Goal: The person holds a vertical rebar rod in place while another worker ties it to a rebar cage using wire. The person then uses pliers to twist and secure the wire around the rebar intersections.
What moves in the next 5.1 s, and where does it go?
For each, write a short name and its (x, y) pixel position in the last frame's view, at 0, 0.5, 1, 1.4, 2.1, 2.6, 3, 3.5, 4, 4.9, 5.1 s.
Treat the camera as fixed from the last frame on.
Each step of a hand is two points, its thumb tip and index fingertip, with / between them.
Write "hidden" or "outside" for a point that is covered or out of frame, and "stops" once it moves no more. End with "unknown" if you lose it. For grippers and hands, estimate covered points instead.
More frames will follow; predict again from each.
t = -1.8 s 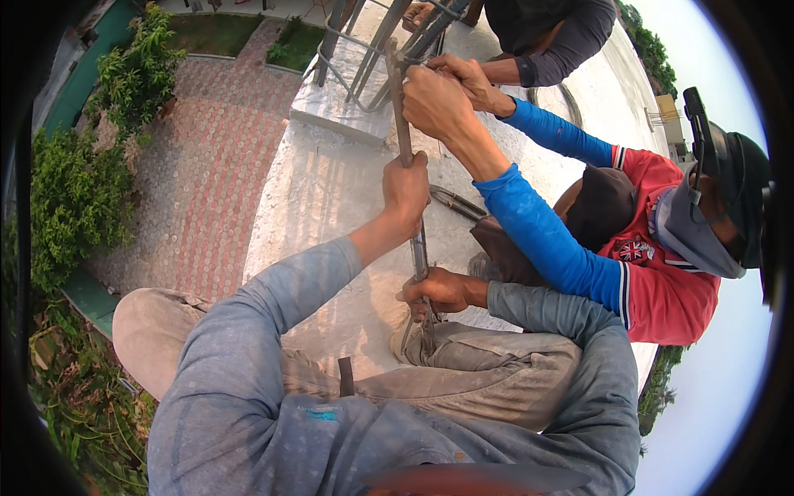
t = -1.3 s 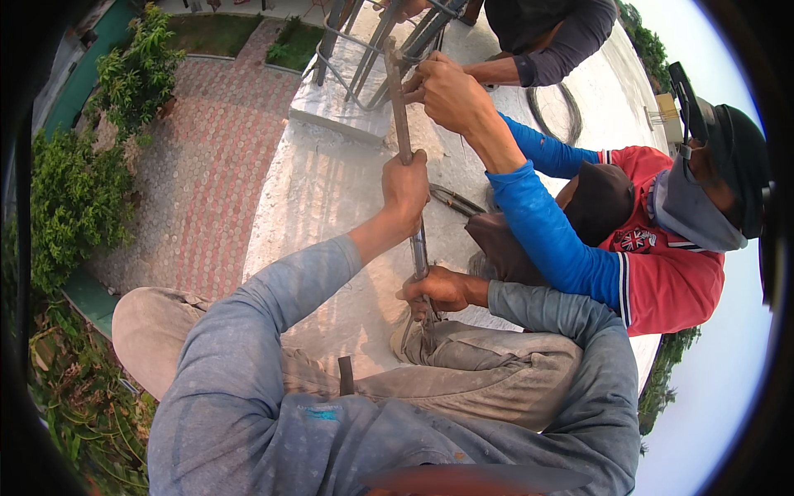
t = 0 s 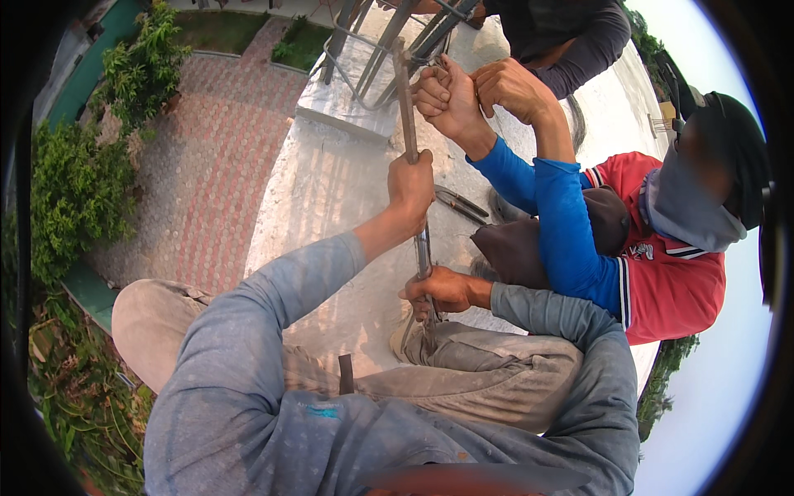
black-handled pincer pliers: (462, 203) (462, 203) (462, 203) (462, 203) (462, 203) (462, 203) (462, 203) (451, 202) (452, 228) (479, 90) (477, 87)
right hand: (401, 296)/(416, 298) (400, 294)/(416, 298) (401, 294)/(417, 298) (400, 294)/(418, 298) (400, 295)/(418, 299) (399, 294)/(417, 296) (435, 193)/(435, 177) (459, 219)/(474, 198) (444, 249)/(448, 242) (518, 122)/(512, 104) (524, 118)/(508, 93)

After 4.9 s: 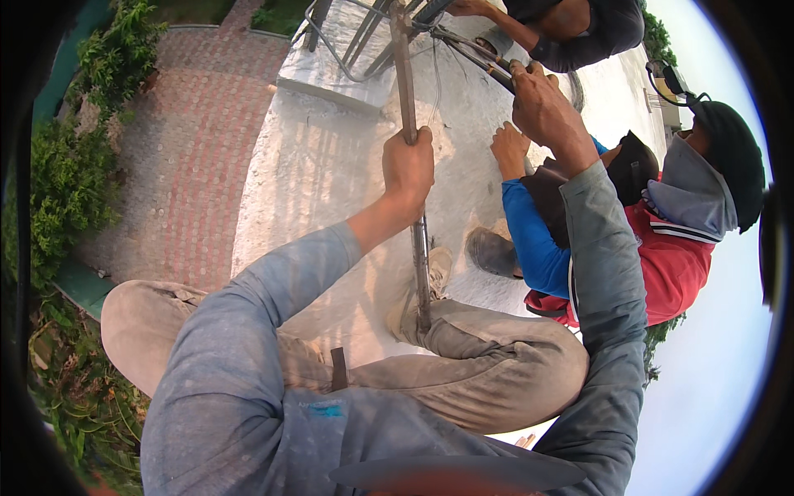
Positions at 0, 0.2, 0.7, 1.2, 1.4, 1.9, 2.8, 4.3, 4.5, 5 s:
black-handled pincer pliers: (484, 60) (481, 56) (467, 94) (443, 98) (429, 94) (465, 76) (469, 71) (437, 70) (466, 61) (495, 63)
left hand: (428, 131)/(426, 151) (427, 130)/(425, 148) (427, 132)/(426, 151) (425, 130)/(436, 138) (408, 122)/(433, 125) (429, 139)/(425, 156) stops
right hand: (526, 98)/(520, 77) (532, 93)/(515, 65) (461, 113)/(471, 123) (423, 81)/(418, 94) (412, 76)/(405, 88) (481, 126)/(495, 91) (492, 118)/(505, 88) (457, 69)/(448, 55) (457, 84)/(453, 74) (517, 90)/(513, 73)

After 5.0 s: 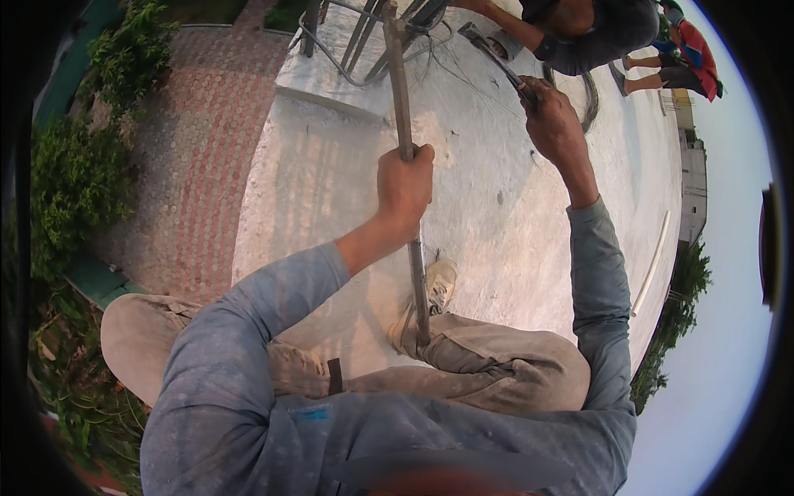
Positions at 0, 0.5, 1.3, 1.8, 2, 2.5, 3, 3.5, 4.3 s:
black-handled pincer pliers: (502, 67) (484, 66) (514, 164) (478, 65) (471, 71) (473, 86) (473, 72) (478, 56) (475, 72)
right hand: (527, 97)/(522, 78) (520, 98)/(520, 65) (528, 191)/(524, 179) (511, 107)/(501, 72) (509, 107)/(497, 73) (473, 114)/(486, 119) (498, 114)/(501, 71) (499, 67)/(502, 59) (491, 101)/(507, 84)

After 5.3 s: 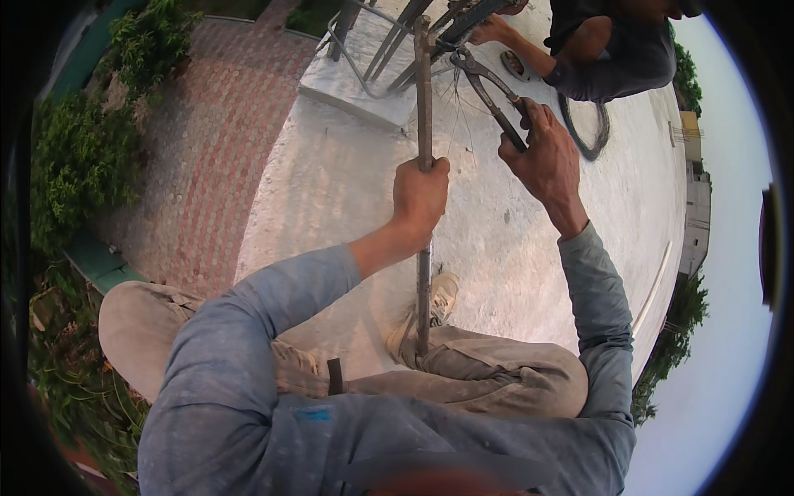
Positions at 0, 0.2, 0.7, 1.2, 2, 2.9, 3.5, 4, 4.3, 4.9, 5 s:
long steel rebar bending bar: (426, 181) (425, 178) (422, 178) (418, 177) (411, 182) (405, 167) (443, 198) (520, 251) (533, 248) stops
black-handled pincer pliers: (490, 93) (490, 94) (484, 114) (479, 97) (466, 121) (489, 197) (489, 197) (489, 197) (489, 197) (479, 195) (476, 188)
left hand: (449, 164)/(442, 178) (448, 159)/(441, 172) (444, 157)/(438, 170) (440, 156)/(435, 169) (425, 150)/(421, 166) (414, 171)/(403, 192) (347, 100)/(346, 99) (281, 3)/(313, 7) (285, 7)/(298, 7) (298, 12)/(301, 13) (307, 9)/(309, 11)
right hand: (503, 144)/(516, 116) (497, 138)/(509, 124) (473, 151)/(490, 137) (489, 138)/(495, 120) (467, 145)/(445, 125) (455, 225)/(452, 197) (481, 262)/(494, 264) (510, 305)/(515, 310) (534, 261)/(534, 261) (469, 202)/(478, 185) (469, 194)/(474, 182)

